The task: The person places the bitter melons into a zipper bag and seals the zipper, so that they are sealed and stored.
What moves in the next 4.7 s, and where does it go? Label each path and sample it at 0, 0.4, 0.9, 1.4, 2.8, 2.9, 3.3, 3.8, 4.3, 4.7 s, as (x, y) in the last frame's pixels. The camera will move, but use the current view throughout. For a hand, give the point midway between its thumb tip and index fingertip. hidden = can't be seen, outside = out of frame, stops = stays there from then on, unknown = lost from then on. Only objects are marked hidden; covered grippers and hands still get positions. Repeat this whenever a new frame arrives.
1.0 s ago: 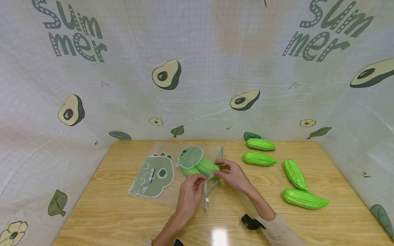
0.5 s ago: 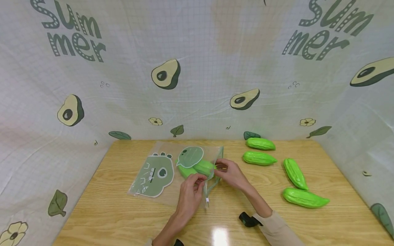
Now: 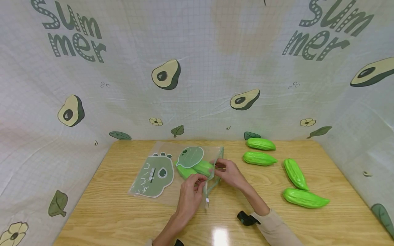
right hand: (212, 169) (210, 168) (208, 168) (206, 168) (214, 170) (215, 170) (220, 170) (230, 167) (240, 164) (248, 161)

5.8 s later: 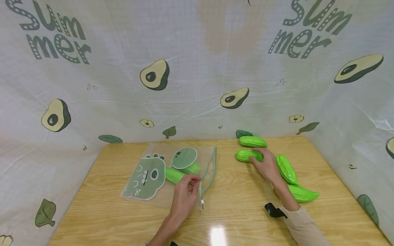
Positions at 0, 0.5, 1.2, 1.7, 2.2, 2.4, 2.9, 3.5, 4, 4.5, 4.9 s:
green bitter melon: (251, 156) (250, 155) (251, 156) (251, 156) (250, 155) (250, 156) (249, 157) (246, 159) (241, 161) (235, 163) (230, 164)
right hand: (254, 154) (255, 156) (257, 158) (258, 159) (256, 159) (257, 159) (256, 160) (254, 163) (249, 166) (244, 167) (239, 168)

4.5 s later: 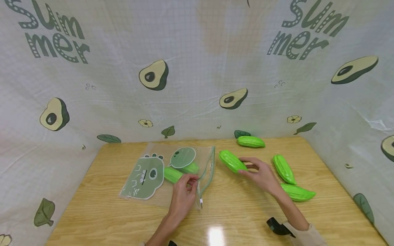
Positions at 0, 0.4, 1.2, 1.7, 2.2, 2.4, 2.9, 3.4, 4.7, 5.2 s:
green bitter melon: (233, 163) (228, 164) (222, 167) (219, 167) (215, 166) (212, 164) (208, 164) (206, 163) (199, 164) (197, 164)
right hand: (242, 167) (238, 168) (229, 171) (225, 170) (221, 169) (219, 169) (216, 168) (214, 168) (209, 169) (208, 170)

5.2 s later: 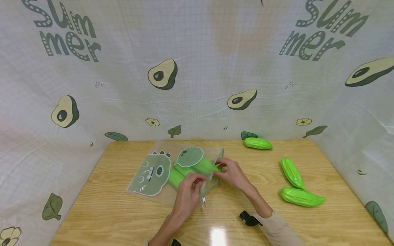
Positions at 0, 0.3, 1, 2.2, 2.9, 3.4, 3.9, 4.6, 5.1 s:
green bitter melon: (203, 165) (202, 165) (199, 165) (193, 167) (190, 168) stops
right hand: (214, 171) (213, 171) (211, 171) (207, 172) (203, 171) unknown

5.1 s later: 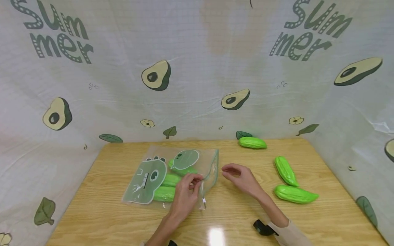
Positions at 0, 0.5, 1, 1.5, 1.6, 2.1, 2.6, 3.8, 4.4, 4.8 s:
green bitter melon: (295, 194) (295, 194) (295, 194) (295, 194) (295, 194) (295, 194) (294, 193) (290, 194) (282, 188) (273, 183)
right hand: (224, 174) (237, 175) (250, 176) (268, 176) (271, 176) (285, 184) (293, 192) (296, 197) (288, 190) (281, 185)

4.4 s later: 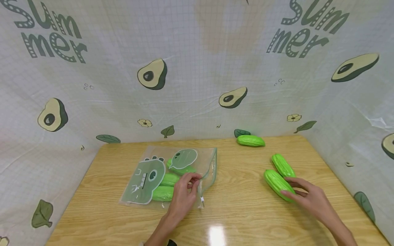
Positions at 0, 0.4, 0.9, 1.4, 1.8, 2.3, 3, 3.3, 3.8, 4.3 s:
green bitter melon: (280, 186) (272, 181) (263, 178) (255, 175) (247, 171) (237, 170) (227, 170) (222, 170) (218, 170) (212, 169)
right hand: (287, 187) (279, 183) (271, 179) (262, 176) (254, 173) (243, 171) (231, 171) (226, 171) (219, 169) (213, 168)

